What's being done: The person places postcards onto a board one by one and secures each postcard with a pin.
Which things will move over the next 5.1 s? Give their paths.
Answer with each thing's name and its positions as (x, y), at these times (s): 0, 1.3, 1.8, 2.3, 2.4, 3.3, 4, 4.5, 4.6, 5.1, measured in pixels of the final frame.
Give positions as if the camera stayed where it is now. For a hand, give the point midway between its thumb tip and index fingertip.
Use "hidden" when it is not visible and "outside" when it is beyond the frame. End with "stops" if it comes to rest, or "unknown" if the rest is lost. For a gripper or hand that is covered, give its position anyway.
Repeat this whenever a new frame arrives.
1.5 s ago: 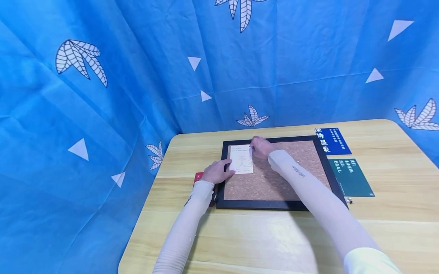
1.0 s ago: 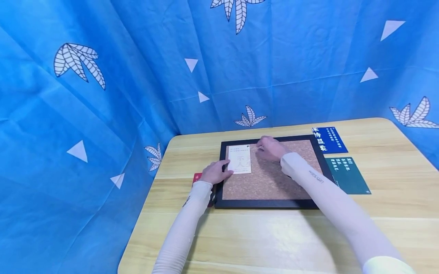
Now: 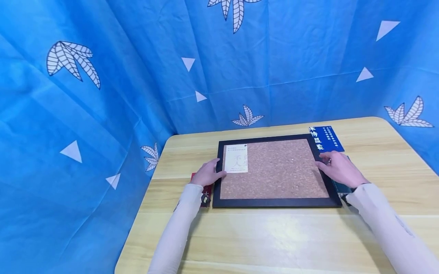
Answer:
red postcard with white characters: (204, 191) (204, 188) (203, 186) (199, 190) (199, 190) (194, 187) (195, 186) (196, 183) (196, 182) (200, 176)
left hand: (220, 166) (191, 189) (193, 197) (188, 197) (187, 196) (181, 192) (179, 189) (179, 187) (179, 186) (183, 180)
right hand: (315, 161) (324, 174) stops

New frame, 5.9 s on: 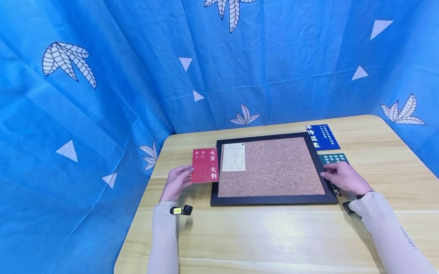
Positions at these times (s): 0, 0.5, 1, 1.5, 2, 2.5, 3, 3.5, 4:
red postcard with white characters: (205, 165) (212, 160) (219, 157) (226, 153) (234, 151) (243, 153) (248, 154) (251, 155) (253, 155)
left hand: (191, 168) (197, 163) (205, 160) (212, 156) (220, 154) (230, 155) (235, 156) (238, 157) (241, 158)
right hand: (321, 171) (321, 171) (321, 171) (320, 171) (320, 170) (317, 167) (302, 158) (277, 154) (263, 155)

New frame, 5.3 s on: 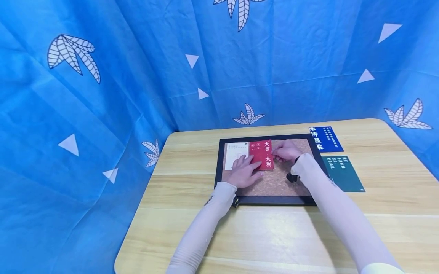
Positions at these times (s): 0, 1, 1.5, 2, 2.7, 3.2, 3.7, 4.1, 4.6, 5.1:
right hand: (270, 155) (267, 153) (267, 153) (267, 152) (267, 152) (267, 152) (267, 152) (267, 151) (290, 149) (331, 168)

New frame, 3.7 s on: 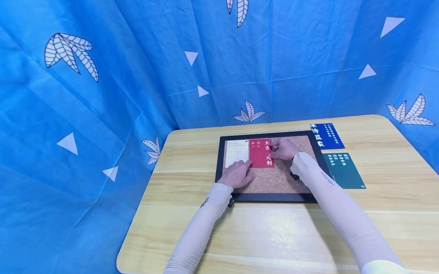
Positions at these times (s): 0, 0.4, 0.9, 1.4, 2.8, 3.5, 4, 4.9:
small push pin: hidden hidden hidden hidden hidden (313, 148) (293, 137) (280, 139)
right hand: (267, 150) (267, 149) (290, 146) (332, 166) (345, 182) (311, 150) (293, 139) (280, 140)

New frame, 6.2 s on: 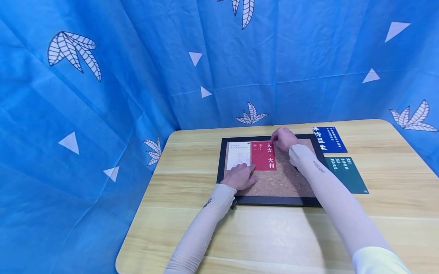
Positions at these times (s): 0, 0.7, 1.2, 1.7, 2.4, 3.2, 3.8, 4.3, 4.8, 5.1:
left hand: (254, 173) (254, 172) (254, 172) (254, 172) (255, 172) (255, 172) (255, 172) (254, 172) (227, 156) (214, 157)
right hand: (271, 142) (269, 142) (270, 142) (270, 143) (270, 145) (271, 145) (271, 148) (270, 148) (281, 145) (303, 142)

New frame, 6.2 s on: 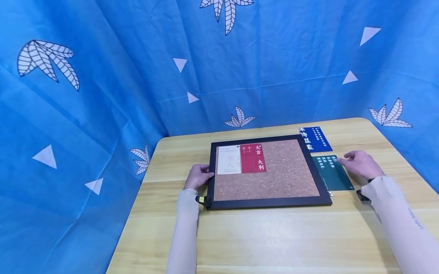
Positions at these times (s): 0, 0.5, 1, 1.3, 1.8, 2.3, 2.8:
blue postcard with white characters: (316, 139) (316, 139) (315, 139) (315, 140) (318, 142) (322, 142) (327, 142)
right hand: (342, 157) (335, 147) (320, 145) (320, 147) (326, 146) (337, 143) (340, 145)

